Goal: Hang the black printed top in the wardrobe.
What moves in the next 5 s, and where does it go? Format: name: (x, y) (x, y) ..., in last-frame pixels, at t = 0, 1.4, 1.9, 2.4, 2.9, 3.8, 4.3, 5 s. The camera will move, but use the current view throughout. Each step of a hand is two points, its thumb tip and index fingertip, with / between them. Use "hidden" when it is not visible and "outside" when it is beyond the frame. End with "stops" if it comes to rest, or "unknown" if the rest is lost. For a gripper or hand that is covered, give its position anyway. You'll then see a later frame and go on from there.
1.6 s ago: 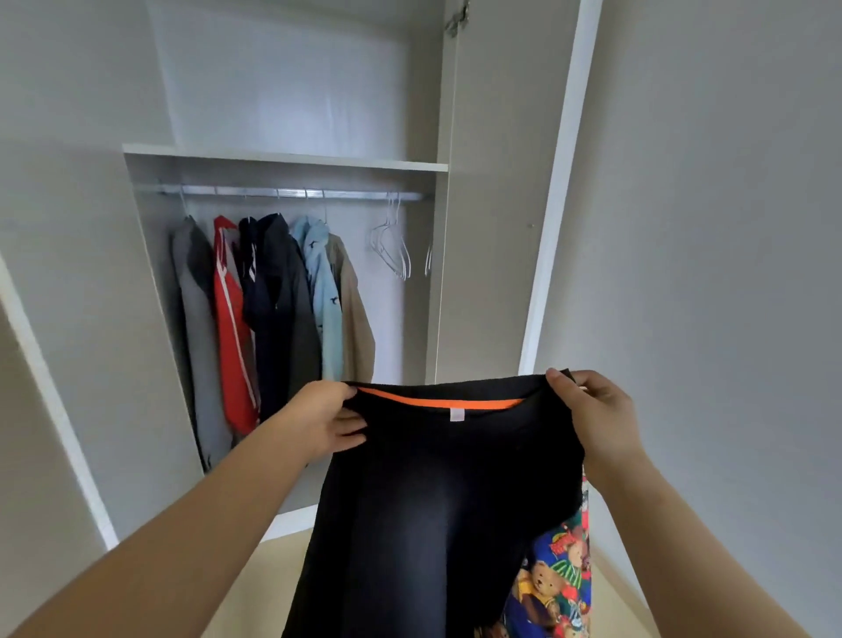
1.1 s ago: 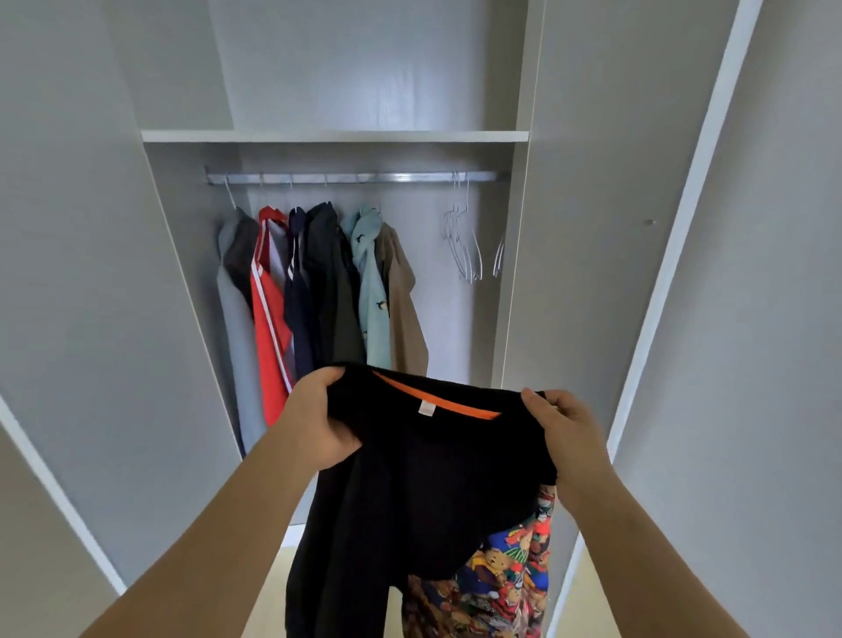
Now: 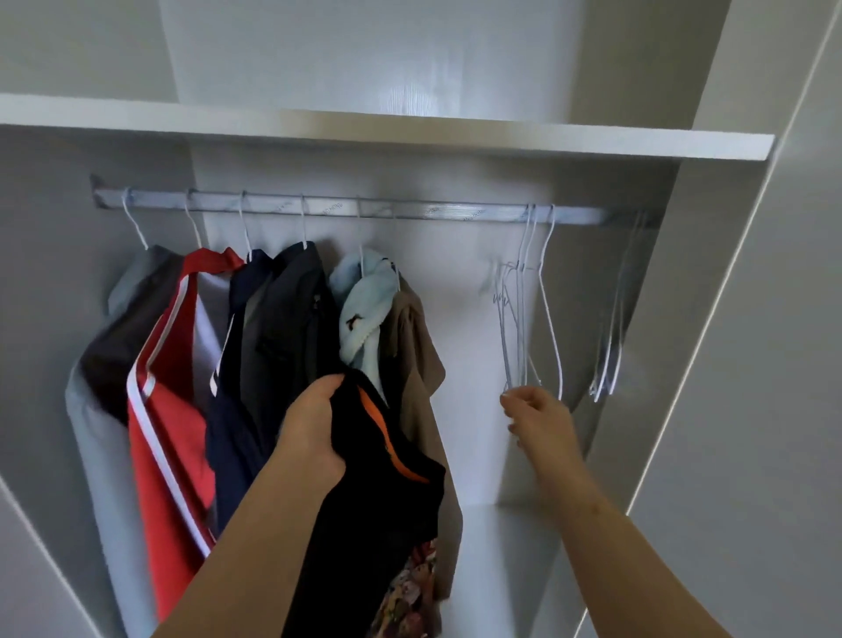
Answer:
black top with bear print: (368, 513) (425, 434) (411, 444) (368, 480) (301, 631) outside outside outside
white wire hanger: (510, 316) (517, 314) (482, 317) (456, 312) (449, 436) outside outside outside
left hand: (353, 374)/(377, 381) (385, 335)/(402, 338) (369, 338)/(386, 341) (343, 351)/(364, 357) (318, 454)/(330, 460) outside outside outside
right hand: (503, 393)/(500, 391) (539, 339)/(534, 326) (504, 324)/(498, 312) (484, 333)/(478, 325) (480, 538)/(481, 543) outside outside outside

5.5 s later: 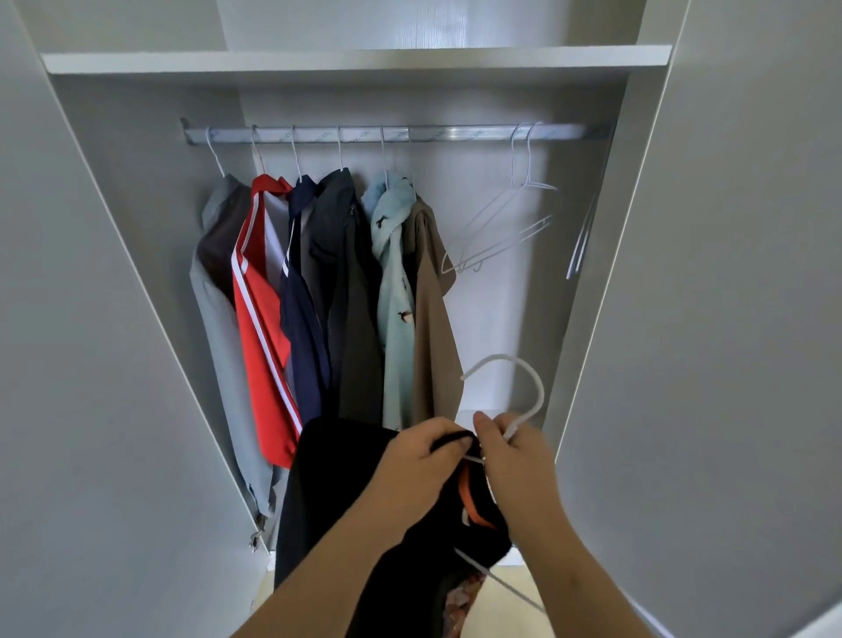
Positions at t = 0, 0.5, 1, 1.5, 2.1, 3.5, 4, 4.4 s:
black top with bear print: (395, 553) (407, 533) (423, 554) (395, 526) (350, 512) (371, 543) (404, 540) (407, 555)
white wire hanger: (489, 506) (496, 491) (482, 403) (444, 382) (370, 393) (402, 429) (404, 416) (449, 428)
left hand: (464, 440)/(481, 446) (455, 431)/(443, 428) (437, 384)/(430, 379) (407, 364)/(408, 373) (325, 364)/(327, 364) (365, 417)/(358, 405) (363, 417)/(371, 396) (413, 422)/(416, 404)
right hand: (480, 407)/(481, 447) (488, 395)/(494, 431) (449, 435)/(450, 440) (455, 504)/(459, 523) (497, 485)/(497, 464) (544, 460)/(515, 454) (496, 442)/(511, 371) (520, 416)/(510, 413)

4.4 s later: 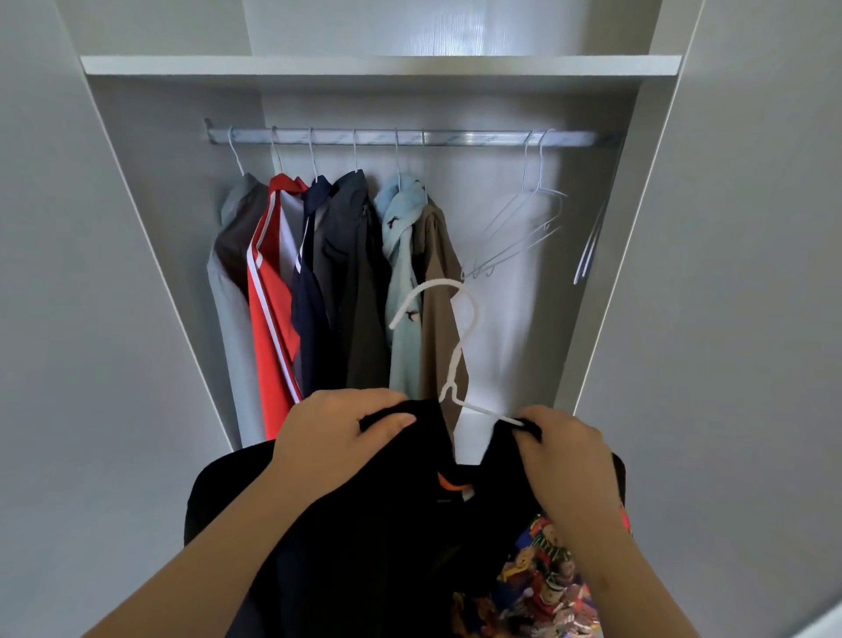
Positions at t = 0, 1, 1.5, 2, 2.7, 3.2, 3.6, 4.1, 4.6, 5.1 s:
black top with bear print: (401, 539) (404, 544) (429, 545) (521, 528) (495, 415) (438, 347) (436, 324) (452, 300) (469, 267) (466, 270)
white wire hanger: (447, 421) (437, 416) (463, 433) (569, 418) (498, 339) (449, 287) (444, 276) (453, 246) (472, 185) (464, 182)
white wire hanger: (513, 230) (513, 230) (513, 230) (513, 230) (513, 230) (513, 230) (513, 230) (514, 228) (518, 231) (528, 220)
left hand: (412, 412)/(416, 396) (373, 407)/(380, 409) (410, 419)/(417, 427) (431, 394)/(439, 395) (451, 309)/(462, 312) (454, 273)/(456, 270) (447, 268)/(447, 260) (449, 233)/(457, 225) (471, 180)/(479, 163) (463, 181)/(469, 170)
right hand: (517, 413)/(508, 410) (509, 423)/(505, 418) (468, 424)/(503, 461) (583, 424)/(584, 449) (493, 341)/(482, 344) (452, 290)/(441, 292) (475, 246)/(507, 251) (482, 251)/(483, 247) (522, 236)/(522, 233) (523, 234)/(521, 231)

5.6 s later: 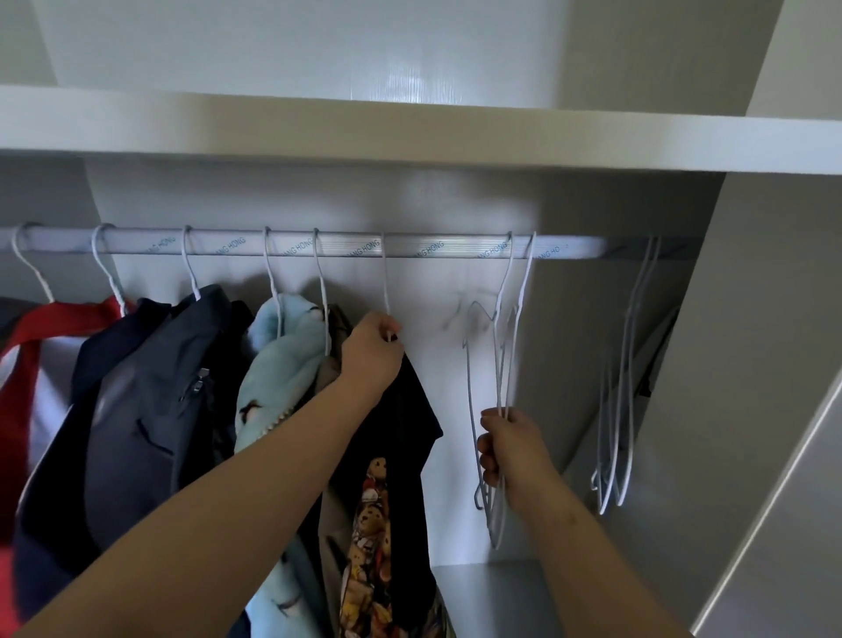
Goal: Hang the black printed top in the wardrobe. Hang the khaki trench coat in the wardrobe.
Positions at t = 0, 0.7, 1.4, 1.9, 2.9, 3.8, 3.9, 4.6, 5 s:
black top with bear print: (392, 493) (393, 549) outside outside hidden hidden hidden hidden hidden
left hand: (389, 341)/(400, 333) (411, 404)/(413, 374) outside unknown
right hand: (483, 420)/(477, 419) (492, 441)/(521, 426) outside unknown

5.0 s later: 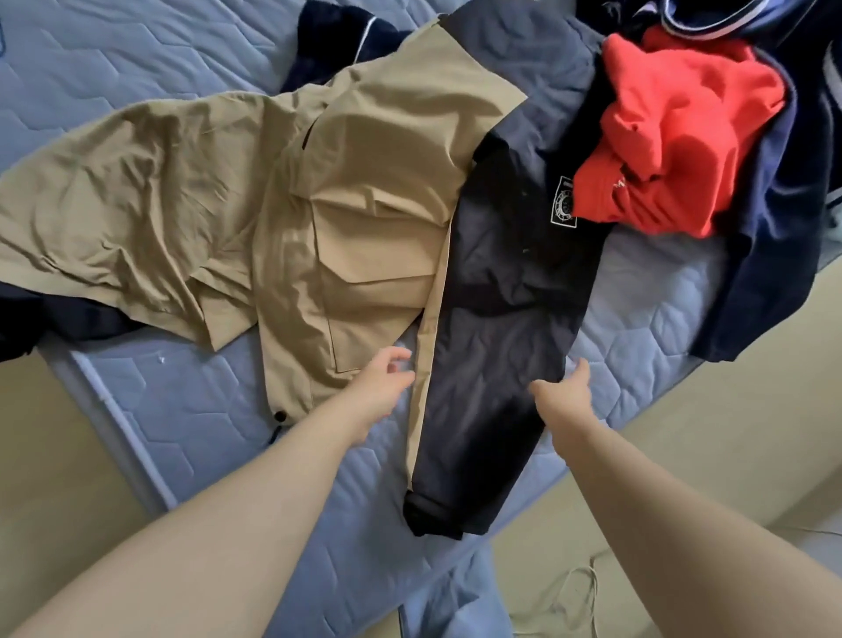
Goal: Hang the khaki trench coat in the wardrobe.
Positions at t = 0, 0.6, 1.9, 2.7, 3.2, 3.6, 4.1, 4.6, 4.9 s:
khaki coat with dark panels: (355, 237) (321, 233) (276, 325) outside hidden hidden hidden hidden hidden
left hand: (409, 369)/(413, 354) (348, 313)/(344, 282) (202, 491)/(215, 444) unknown
right hand: (541, 386)/(575, 356) (355, 481)/(339, 488) (322, 399)/(324, 387) unknown

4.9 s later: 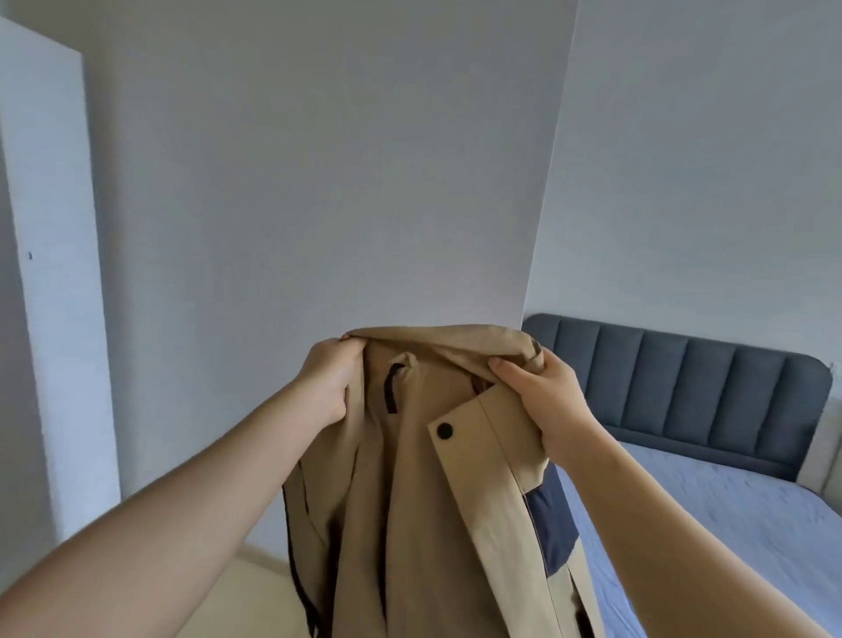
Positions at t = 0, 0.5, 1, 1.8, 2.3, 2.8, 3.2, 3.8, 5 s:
khaki coat with dark panels: (434, 493) (123, 461) outside outside outside outside outside outside outside
left hand: (364, 341)/(374, 344) (85, 304)/(86, 309) outside outside outside outside outside outside outside
right hand: (491, 352)/(496, 348) (222, 329)/(227, 328) (5, 334)/(9, 337) outside outside outside outside outside outside

